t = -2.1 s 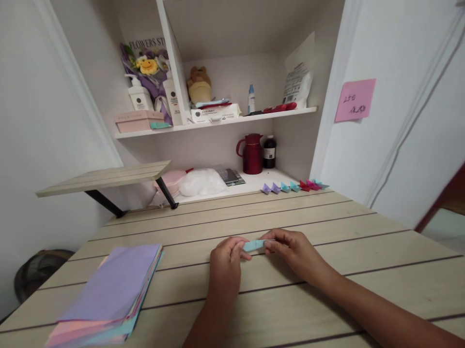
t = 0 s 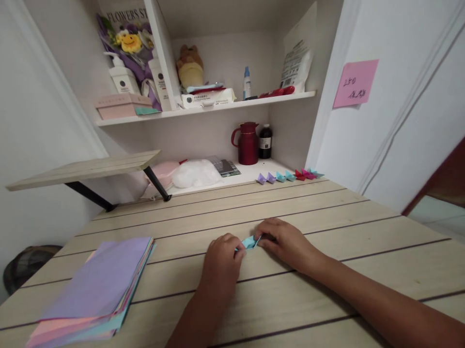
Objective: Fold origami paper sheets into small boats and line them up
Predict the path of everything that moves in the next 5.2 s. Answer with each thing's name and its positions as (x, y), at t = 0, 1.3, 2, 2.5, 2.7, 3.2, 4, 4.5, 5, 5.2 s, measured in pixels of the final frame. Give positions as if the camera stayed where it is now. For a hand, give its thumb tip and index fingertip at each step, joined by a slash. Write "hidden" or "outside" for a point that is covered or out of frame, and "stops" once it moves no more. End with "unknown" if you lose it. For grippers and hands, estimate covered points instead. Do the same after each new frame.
light blue origami boat: (249, 243) (260, 253) (263, 256) (264, 254) (260, 255) (263, 255) (254, 236) stops
left hand: (239, 252)/(246, 258) (244, 256)/(252, 258) (252, 256)/(257, 263) (252, 259)/(257, 262) (254, 262)/(258, 260) (253, 257)/(258, 261) (252, 263)/(253, 241) (242, 258)/(244, 249) (242, 259)/(243, 245) (246, 261)/(246, 256)
right hand: (263, 242)/(256, 242) (258, 243)/(260, 248) (260, 249)/(264, 257) (265, 255)/(261, 255) (264, 253)/(259, 254) (263, 248)/(259, 254) (265, 231)/(258, 223) (263, 234)/(252, 216) (269, 258)/(265, 238) (260, 260)/(265, 247)

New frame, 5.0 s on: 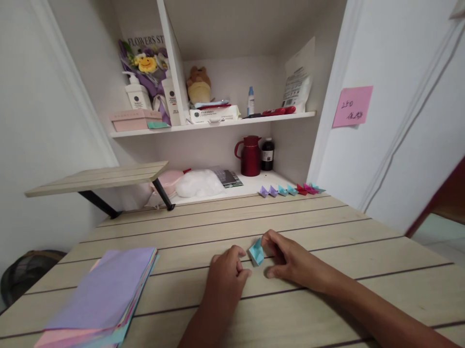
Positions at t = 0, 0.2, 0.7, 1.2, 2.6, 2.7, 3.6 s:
light blue origami boat: (256, 252) (253, 251) (254, 251) (249, 250) (255, 194) stops
left hand: (244, 275)/(246, 259) (248, 276)/(249, 271) (254, 278)/(260, 271) (255, 277)/(261, 269) (259, 273)/(263, 268) (259, 274)/(264, 269) (256, 274)/(263, 268)
right hand: (272, 275)/(268, 254) (263, 277)/(268, 263) (263, 269)/(267, 264) (265, 253)/(267, 261) (262, 198)/(264, 199) stops

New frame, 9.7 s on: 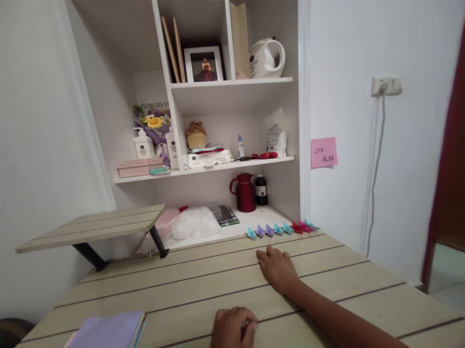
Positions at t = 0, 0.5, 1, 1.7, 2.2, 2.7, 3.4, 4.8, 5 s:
purple paper sheet: (109, 331) (109, 331) (109, 331) (109, 331) (109, 331) (109, 331) outside outside (113, 326)
left hand: (248, 327)/(256, 328) (250, 344)/(256, 346) outside outside outside outside outside outside (101, 319)/(106, 311)
right hand: (262, 260)/(260, 257) (252, 318)/(242, 309) (255, 335)/(242, 327) (255, 340)/(244, 322) (256, 342)/(245, 318) (255, 341)/(244, 318) (253, 341)/(244, 318) (250, 338)/(240, 321) (249, 324)/(238, 294)

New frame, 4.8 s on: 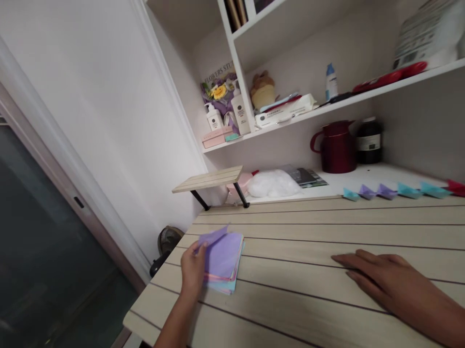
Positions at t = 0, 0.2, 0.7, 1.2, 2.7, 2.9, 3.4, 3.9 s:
purple paper sheet: (218, 247) (231, 231) (359, 249) (353, 257) (347, 242) (353, 246) (353, 252) (370, 239)
left hand: (209, 243)/(210, 243) (223, 224)/(223, 222) (320, 237)/(320, 236) (329, 247)/(326, 243) (326, 255)/(327, 244) (317, 245)/(313, 247) (315, 242)/(307, 250) (311, 238)/(306, 243)
right hand: (349, 274)/(334, 261) (349, 263)/(331, 238) (385, 230)/(362, 220) (368, 255)/(353, 235) (378, 248)/(373, 250) (380, 245)/(382, 251) (375, 246)/(396, 257) (388, 248)/(390, 249)

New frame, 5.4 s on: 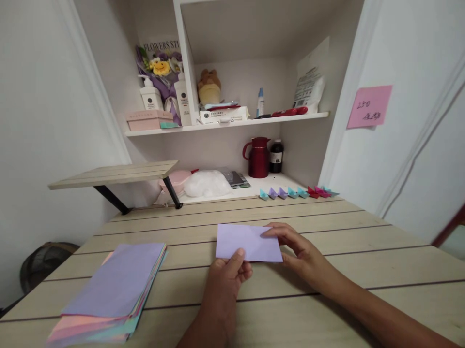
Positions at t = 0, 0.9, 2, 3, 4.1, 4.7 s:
purple paper sheet: (248, 243) (247, 242) (248, 251) (252, 252) (255, 255) (276, 266)
left hand: (246, 249)/(245, 256) (246, 249)/(245, 252) (245, 247)/(244, 243) (251, 252)/(247, 246) (245, 247)/(248, 244) (266, 267)/(265, 268)
right hand: (275, 253)/(265, 238) (274, 250)/(272, 248) (279, 252)/(270, 262) (271, 257)/(270, 266) (273, 247)/(271, 247) (278, 262)/(268, 242)

